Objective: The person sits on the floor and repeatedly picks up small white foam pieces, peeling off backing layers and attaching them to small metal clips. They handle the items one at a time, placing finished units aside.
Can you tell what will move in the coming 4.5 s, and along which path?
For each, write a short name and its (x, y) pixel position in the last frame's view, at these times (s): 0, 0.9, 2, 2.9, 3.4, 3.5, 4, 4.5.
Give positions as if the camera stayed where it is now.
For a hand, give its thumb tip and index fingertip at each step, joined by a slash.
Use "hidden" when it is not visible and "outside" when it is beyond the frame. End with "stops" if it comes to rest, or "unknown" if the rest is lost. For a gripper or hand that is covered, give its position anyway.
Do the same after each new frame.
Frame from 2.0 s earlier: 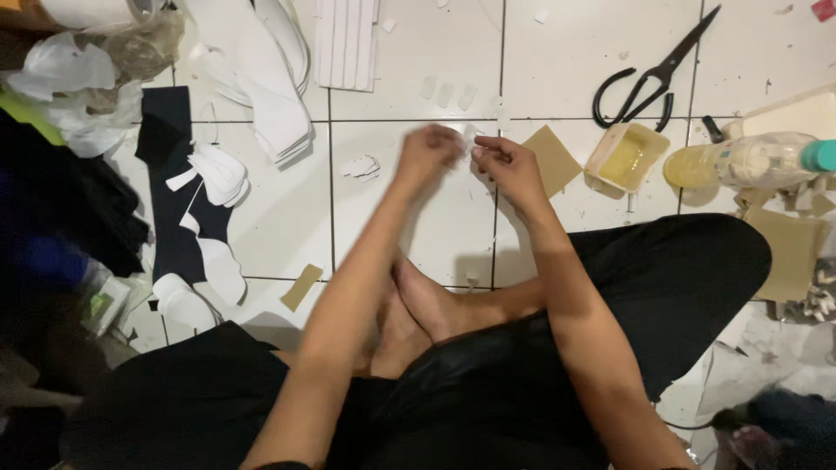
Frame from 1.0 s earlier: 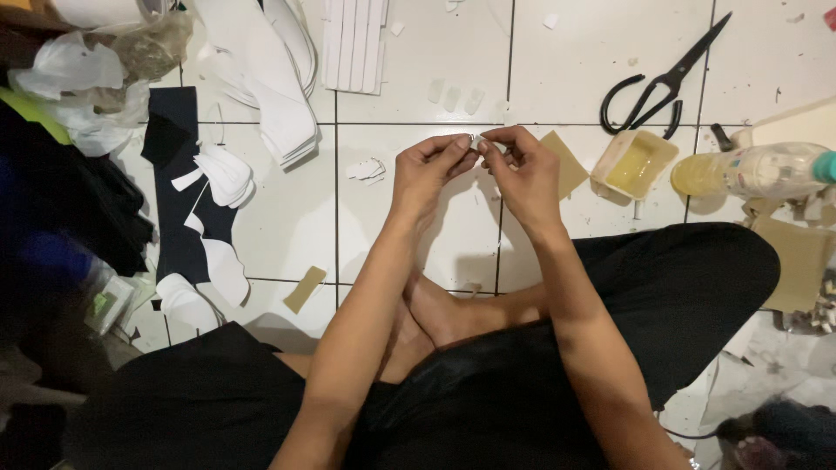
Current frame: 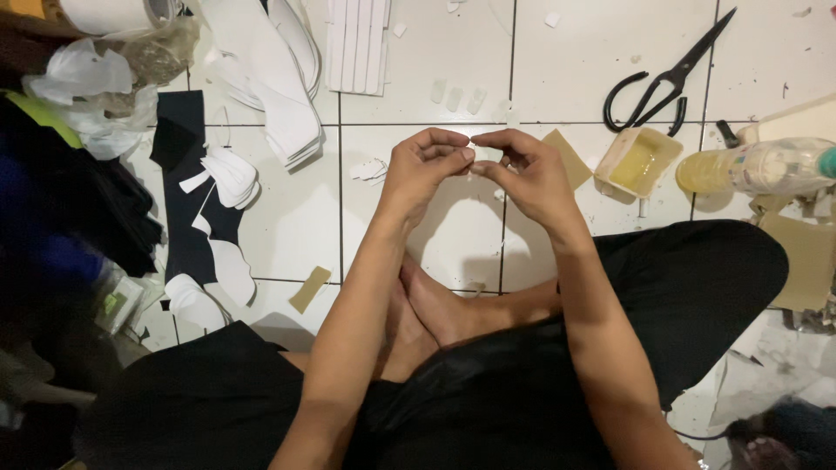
right hand: (474, 168)/(480, 140) (463, 172)/(474, 147) (476, 149)/(482, 141) (482, 154)/(485, 149) (480, 151)/(486, 145) (481, 153)/(487, 146) (489, 161)/(499, 148) (487, 164)/(493, 146)

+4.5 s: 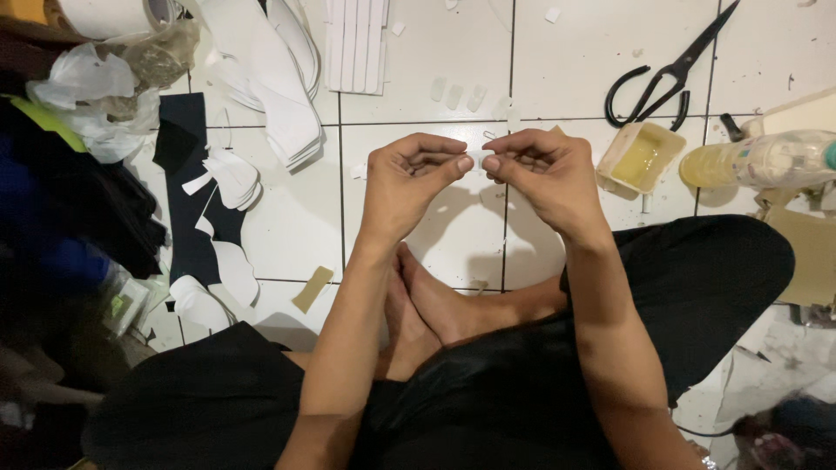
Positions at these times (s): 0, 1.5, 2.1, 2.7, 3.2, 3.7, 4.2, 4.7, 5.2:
small white foam strip: (478, 161) (472, 150) (470, 151) (476, 151) (465, 157) (472, 158) (377, 165) hidden hidden
left hand: (471, 162)/(461, 146) (459, 145)/(462, 145) (461, 152)/(463, 142) (469, 147)/(471, 146) (460, 150)/(462, 148) (466, 156)/(469, 151) (371, 146)/(366, 132) (396, 142)/(387, 128) (423, 94)/(419, 91)
right hand: (485, 163)/(492, 145) (473, 148)/(498, 134) (465, 159)/(473, 147) (479, 153)/(487, 143) (468, 166)/(491, 114) (476, 167)/(491, 136) (518, 139)/(522, 120) (540, 128)/(541, 122) (526, 146)/(526, 138)

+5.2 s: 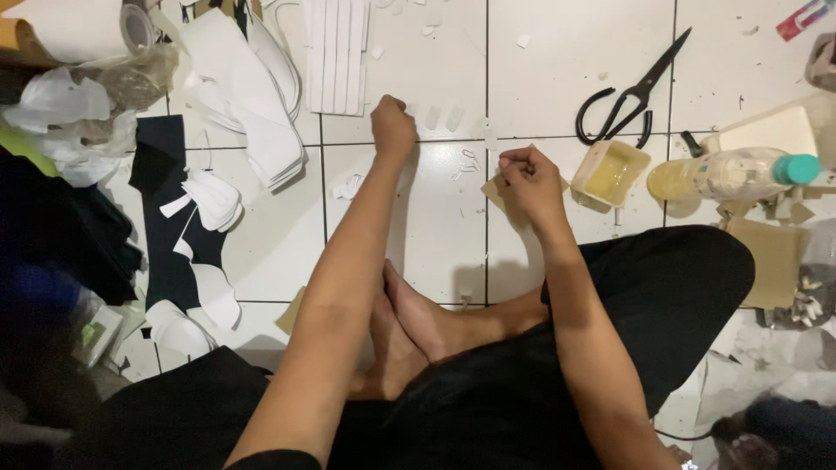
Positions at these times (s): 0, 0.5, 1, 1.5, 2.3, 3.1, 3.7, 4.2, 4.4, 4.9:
small white foam strip: (413, 112) (408, 120) (406, 120) (469, 168) (468, 173) (466, 165) (463, 167) (465, 176) stops
small metal clip: hidden hidden hidden hidden hidden (463, 165) (461, 169) (455, 176) (454, 177) (449, 181)
left hand: (404, 114)/(399, 111) (396, 129)/(394, 119) (397, 129)/(396, 121) (478, 177)/(463, 162) (452, 163)/(445, 159) (466, 168)/(462, 156) (462, 167)/(461, 163) (454, 172)/(455, 175) (451, 170)/(451, 175) (449, 185)/(446, 171)
right hand: (504, 163)/(504, 155) (502, 169)/(502, 163) (494, 172)/(493, 166) (471, 164)/(477, 159) (473, 170)/(478, 156) (472, 163)/(481, 156) (468, 165)/(475, 157) (453, 188)/(457, 160) (452, 190)/(456, 164) (447, 196)/(453, 168)

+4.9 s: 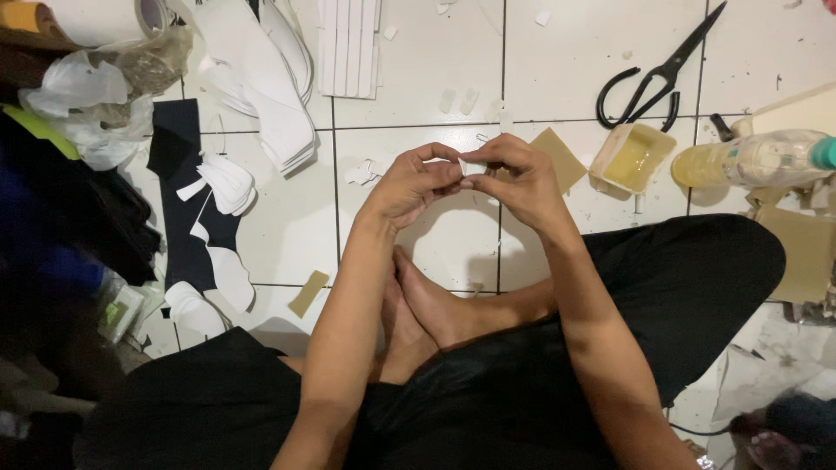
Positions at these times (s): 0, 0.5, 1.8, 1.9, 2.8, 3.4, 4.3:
small white foam strip: (472, 168) (471, 166) (487, 151) (484, 153) (481, 151) (483, 158) (483, 159)
left hand: (462, 173)/(459, 159) (467, 168)/(460, 156) (485, 159)/(475, 146) (477, 157)/(473, 149) (471, 150)/(471, 143) (479, 157)/(475, 150) (469, 158)/(468, 155)
right hand: (459, 184)/(466, 155) (462, 178)/(465, 153) (490, 148)/(488, 144) (486, 150)/(487, 148) (490, 150)/(498, 142) (488, 160)/(496, 154) (493, 159)/(495, 151)

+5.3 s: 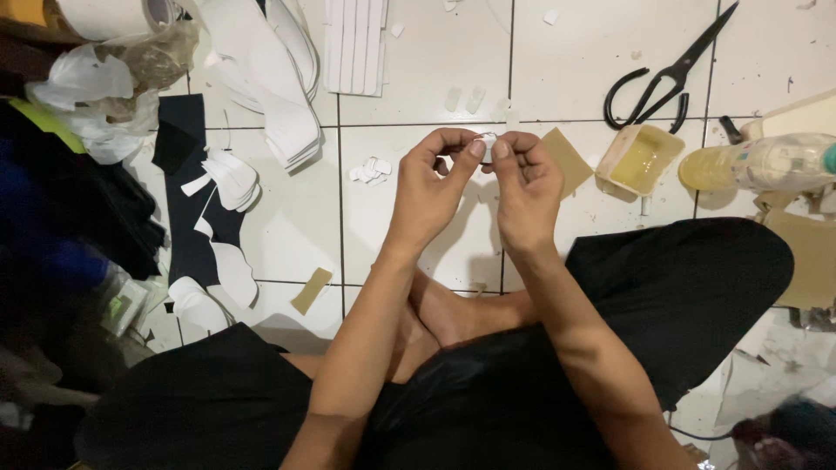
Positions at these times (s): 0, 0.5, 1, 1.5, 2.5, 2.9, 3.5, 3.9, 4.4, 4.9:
small white foam strip: (487, 148) (478, 156) (467, 152) (473, 155) (474, 169) (394, 165) hidden hidden hidden hidden
small white foam strip: (452, 99) (452, 99) (452, 99) (452, 99) (452, 99) (452, 99) (452, 99) (460, 110) (476, 124) (500, 144)
left hand: (484, 146)/(478, 142) (474, 155)/(472, 160) (466, 144)/(467, 152) (470, 156)/(470, 155) (467, 168)/(467, 167) (398, 156)/(388, 154) (451, 105)/(444, 96) (459, 120)/(453, 118) (489, 141)/(490, 141) (476, 140)/(473, 130)
right hand: (502, 141)/(498, 139) (485, 155)/(484, 154) (468, 151)/(470, 149) (471, 161)/(478, 149) (467, 180)/(487, 154) (505, 163)/(511, 152) (514, 160)/(518, 154) (509, 149)/(514, 144) (548, 134)/(546, 128) (508, 144)/(509, 135)

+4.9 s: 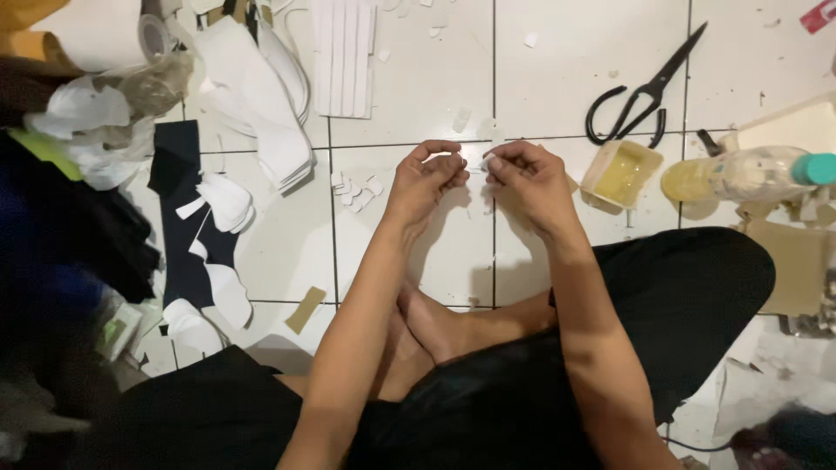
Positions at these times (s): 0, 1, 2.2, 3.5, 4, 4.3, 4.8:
small white foam strip: (475, 164) (468, 170) (469, 172) (468, 193) stops
small metal clip: (466, 167) hidden hidden (461, 197) stops
left hand: (459, 158)/(457, 148) (466, 170)/(466, 174) (471, 177)/(466, 167) (461, 199)/(456, 187) (463, 193)/(461, 183) (456, 197)/(459, 188) (454, 198)/(460, 189)
right hand: (490, 161)/(491, 153) (472, 183)/(474, 159) (476, 178)/(475, 166) (463, 205)/(458, 177) (471, 190)/(471, 175) (477, 185)/(470, 176) (482, 182)/(478, 172)

